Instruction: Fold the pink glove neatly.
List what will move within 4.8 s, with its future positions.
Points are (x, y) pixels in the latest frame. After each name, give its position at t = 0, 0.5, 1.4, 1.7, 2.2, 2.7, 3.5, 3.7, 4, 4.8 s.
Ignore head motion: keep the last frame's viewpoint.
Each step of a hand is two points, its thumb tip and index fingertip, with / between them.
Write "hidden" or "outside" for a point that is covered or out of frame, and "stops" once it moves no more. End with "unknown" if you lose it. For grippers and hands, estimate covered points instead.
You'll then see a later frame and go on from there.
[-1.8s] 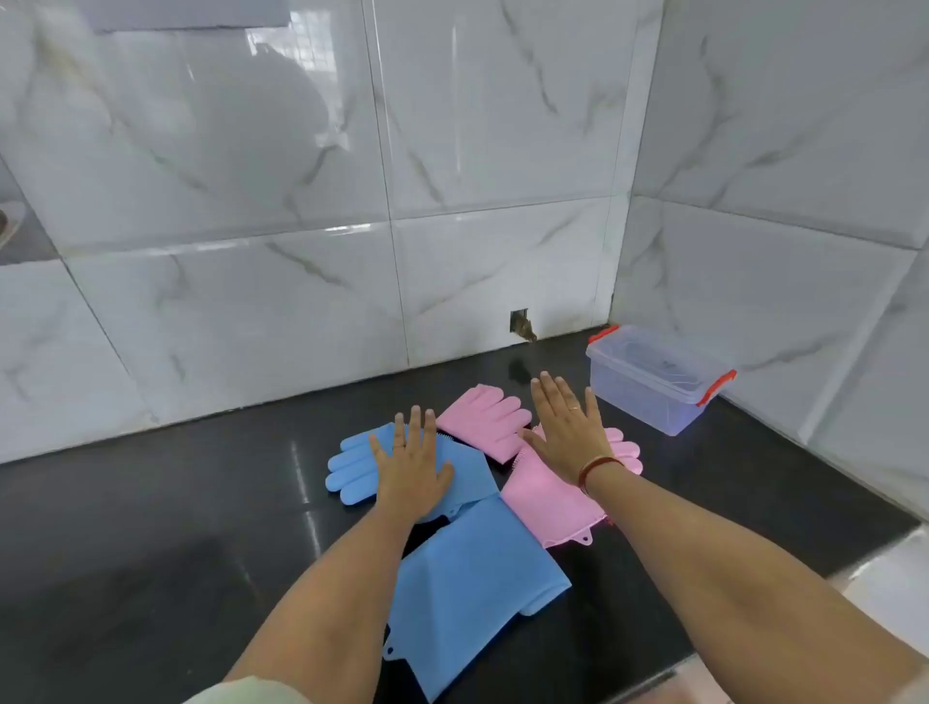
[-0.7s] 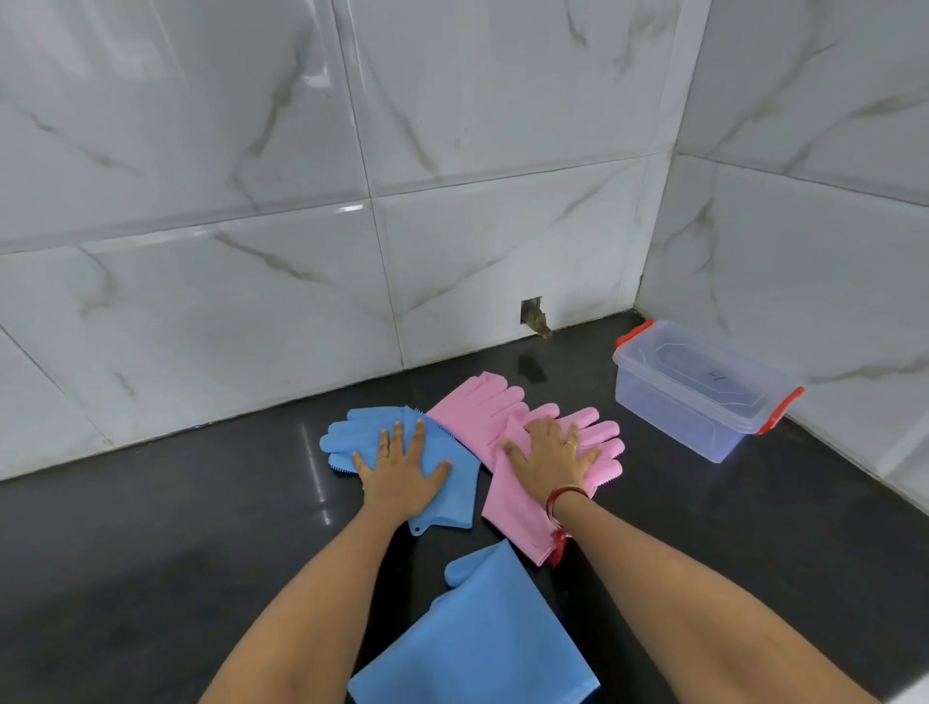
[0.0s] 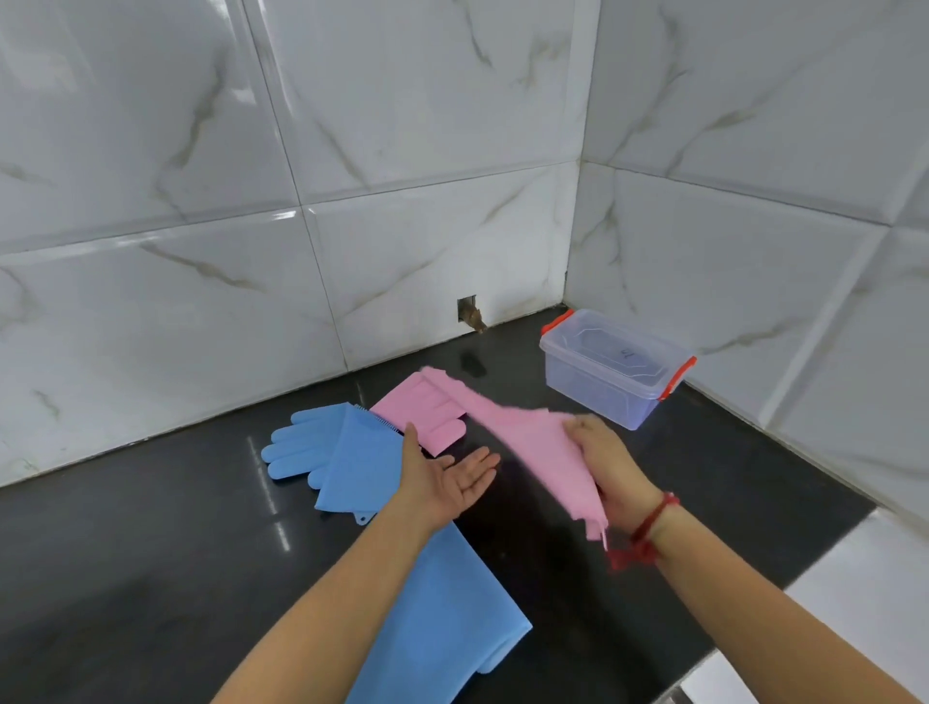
pink silicone glove: (540, 447) (566, 548) (551, 547) (551, 547) (551, 547) (551, 547) (551, 547) (551, 547) (551, 547) hidden
pink silicone glove: (417, 411) (417, 411) (421, 410) (418, 409) (460, 337) (581, 501) (553, 542) (554, 537) (555, 536) (545, 542)
left hand: (419, 422)/(457, 456) (478, 500)/(449, 444) (424, 505)/(429, 475) (399, 469)/(396, 445) (448, 363)/(431, 325) (534, 474)/(552, 467) (481, 471)/(483, 469) (481, 484)/(485, 483) (482, 487)/(477, 486) (475, 502)/(429, 477)
right hand: (563, 427)/(529, 434) (585, 536)/(591, 509) (437, 408)/(462, 405) (451, 387)/(452, 391) (489, 222)/(506, 210) (589, 416)/(548, 452) (551, 507)/(530, 478) (558, 492)/(537, 478) (566, 488)/(546, 482) (594, 534)/(615, 543)

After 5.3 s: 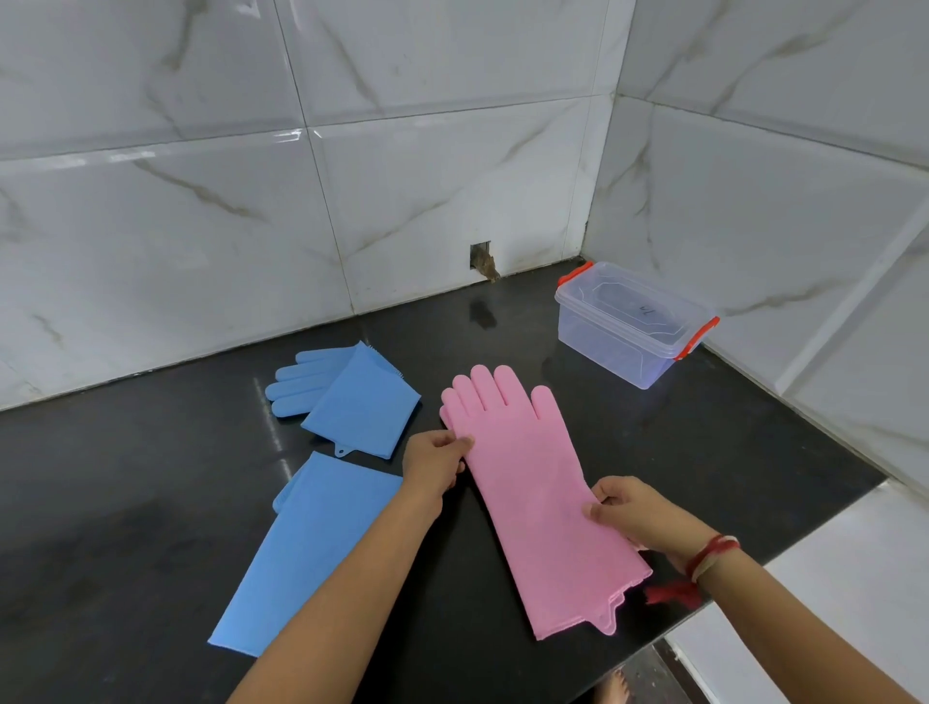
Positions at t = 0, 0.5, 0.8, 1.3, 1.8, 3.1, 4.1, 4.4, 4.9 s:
pink silicone glove: (534, 496) (509, 502) (509, 502) (509, 502) (488, 459) (484, 453) (470, 436) (477, 437) (508, 456)
left hand: (467, 437)/(470, 443) (438, 443)/(412, 416) (471, 562)/(486, 554) (486, 628)/(490, 536) (466, 487)/(449, 526) (438, 402)/(450, 456) (506, 479)/(479, 410) (524, 503)/(481, 418) (586, 374)/(553, 328)
right hand: (586, 507)/(589, 515) (577, 527)/(568, 481) (599, 549)/(559, 556) (587, 543)/(571, 549) (547, 449)/(534, 433) (525, 434)/(548, 457) (496, 452)/(496, 408) (488, 454)/(497, 414) (710, 321)/(751, 339)

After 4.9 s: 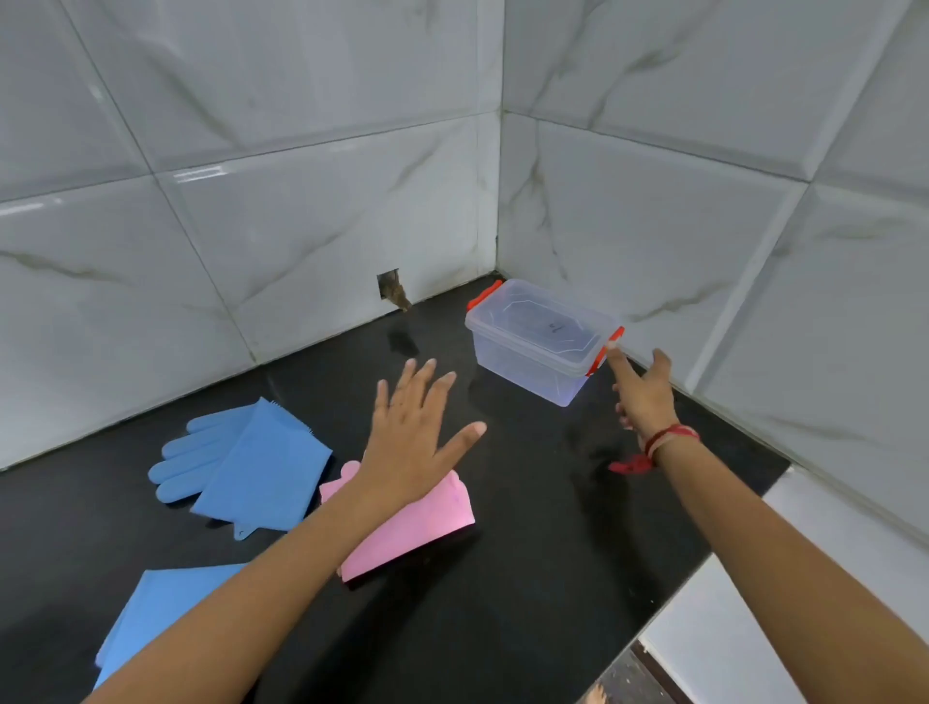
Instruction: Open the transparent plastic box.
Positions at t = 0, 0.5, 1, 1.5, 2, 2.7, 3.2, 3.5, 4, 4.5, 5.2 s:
transparent plastic box with red latches: (537, 350) (543, 362) (572, 399) (575, 405) (575, 401) (572, 400) (576, 416) (575, 422) (574, 427) (564, 407) (550, 374)
transparent plastic lid: (543, 325) (550, 335) (580, 377) (584, 381) (587, 376) (579, 372) (581, 393) (581, 399) (581, 406) (622, 384) (686, 464)
left hand: (484, 419)/(454, 366) (550, 342)/(529, 314) (577, 394)/(568, 348) (585, 398)/(571, 352) (546, 326)/(524, 311) (530, 336)/(529, 352) (520, 355)/(519, 364) (523, 346)/(519, 361) (521, 356)/(518, 361) (530, 344)/(520, 360) (473, 315)/(485, 327)
right hand: (608, 338)/(653, 347) (591, 364)/(592, 358) (618, 408)/(611, 451) (644, 458)/(633, 466) (568, 409)/(577, 394) (567, 381)/(580, 389) (537, 330)/(515, 334) (530, 329)/(517, 334) (541, 335)/(524, 334) (621, 285)/(603, 273) (778, 475)/(798, 488)

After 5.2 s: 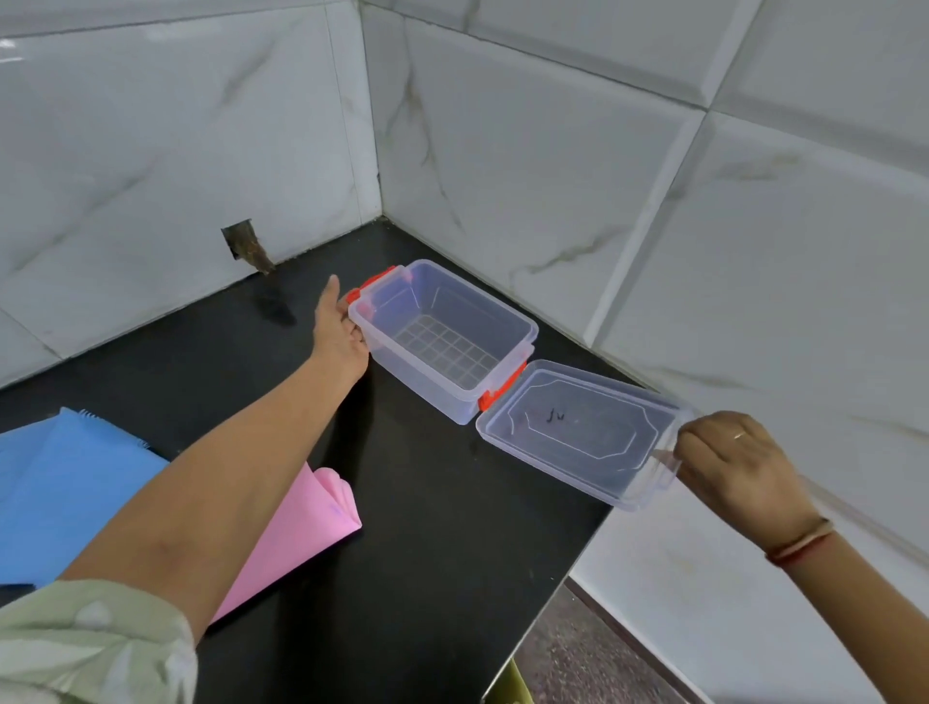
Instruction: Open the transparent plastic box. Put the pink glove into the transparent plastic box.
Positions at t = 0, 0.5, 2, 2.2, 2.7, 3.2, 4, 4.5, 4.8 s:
pink silicone glove: (298, 530) (298, 530) (227, 539) (239, 502) (402, 297) (431, 323) (435, 360) (437, 362) (420, 367)
transparent plastic box with red latches: (443, 341) (441, 340) (429, 358) stops
transparent plastic lid: (584, 431) (569, 439) (556, 446) stops
left hand: (347, 276)/(366, 289) (352, 300)/(350, 301) (208, 553)/(190, 530) (210, 508)/(214, 471) (376, 251)/(380, 257) (429, 293)/(412, 293) (418, 328)/(412, 302) (427, 331)/(415, 317) (317, 358)/(298, 338)
right hand: (669, 438)/(687, 449) (666, 500)/(639, 469) (280, 539)/(289, 528) (271, 521)/(266, 496) (428, 312)/(410, 282) (458, 327)/(449, 314) (446, 323)/(433, 304) (441, 362)/(428, 336) (387, 338)/(387, 314)

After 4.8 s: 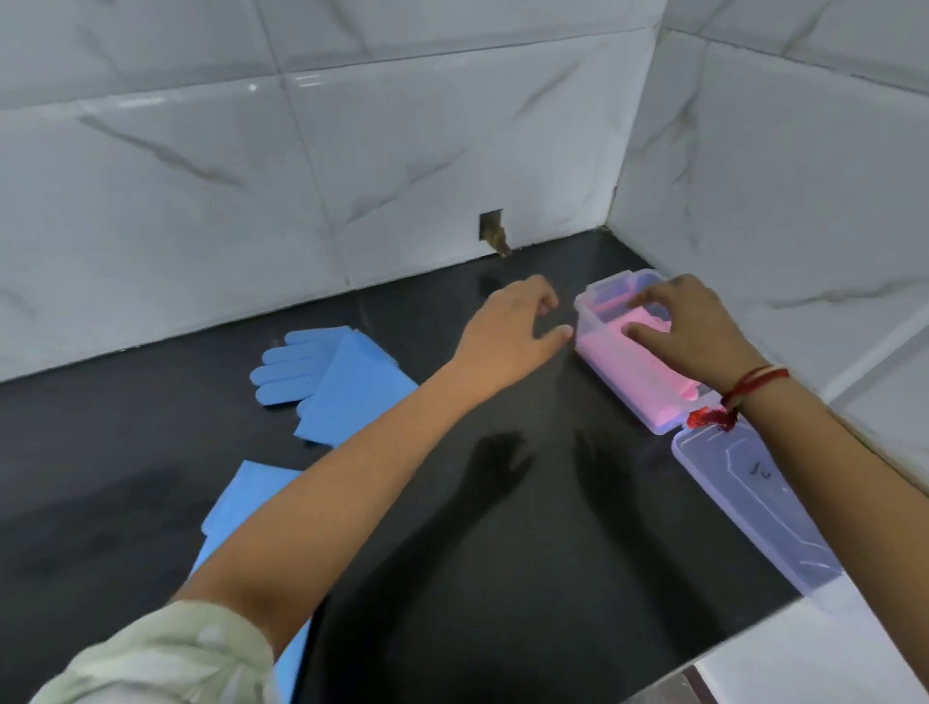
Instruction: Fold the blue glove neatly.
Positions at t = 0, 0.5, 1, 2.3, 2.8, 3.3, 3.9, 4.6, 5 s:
blue silicone glove: (334, 380) (334, 380) (342, 386) (472, 448) (513, 475) (459, 499) (493, 605) stops
blue silicone glove: (244, 508) (244, 508) (244, 508) (244, 508) (244, 508) (244, 508) (262, 571) (280, 552) (424, 539)
left hand: (568, 330)/(554, 309) (339, 434)/(300, 403) (355, 397)/(344, 400) (490, 534)/(489, 509) (477, 443)/(454, 441) (396, 487)/(388, 476) (271, 515)/(205, 482) (271, 477)/(264, 404) (389, 458)/(425, 465)
right hand: (627, 329)/(629, 309) (407, 438)/(403, 399) (390, 406)/(399, 390) (494, 436)/(510, 381) (532, 469)/(543, 415) (483, 473)/(498, 414) (359, 517)/(369, 461) (369, 476)/(334, 509) (459, 479)/(430, 447)

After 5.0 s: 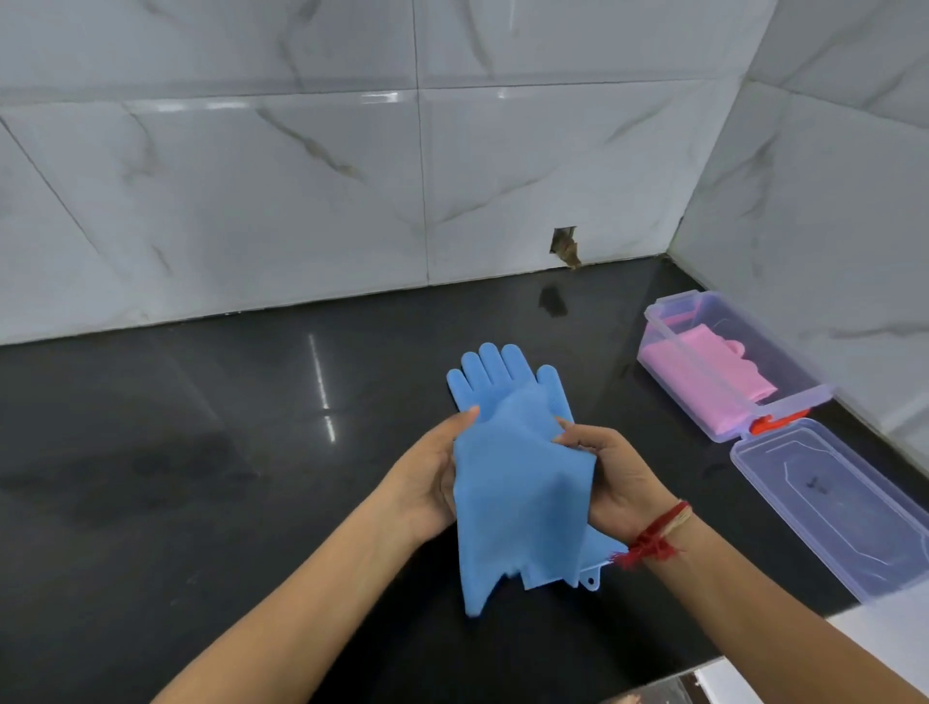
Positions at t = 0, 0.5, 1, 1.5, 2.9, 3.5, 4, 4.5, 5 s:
blue silicone glove: (520, 486) (535, 438) (539, 440) (537, 446) (539, 461) (535, 444) (530, 429) (530, 420) (522, 417)
left hand: (489, 416)/(513, 431) (496, 421)/(474, 397) (501, 411)/(475, 384) (491, 411)/(462, 389) (482, 503)/(491, 465) (517, 524)/(495, 474) (497, 451)/(479, 501) (489, 433)/(471, 474) (477, 453)/(501, 435)
right hand: (547, 444)/(517, 417) (548, 402)/(524, 372) (541, 399)/(550, 366) (567, 470)/(572, 408) (602, 511)/(569, 489) (592, 451)/(579, 478) (573, 442)/(588, 483) (574, 434)/(589, 468) (565, 457)/(530, 424)

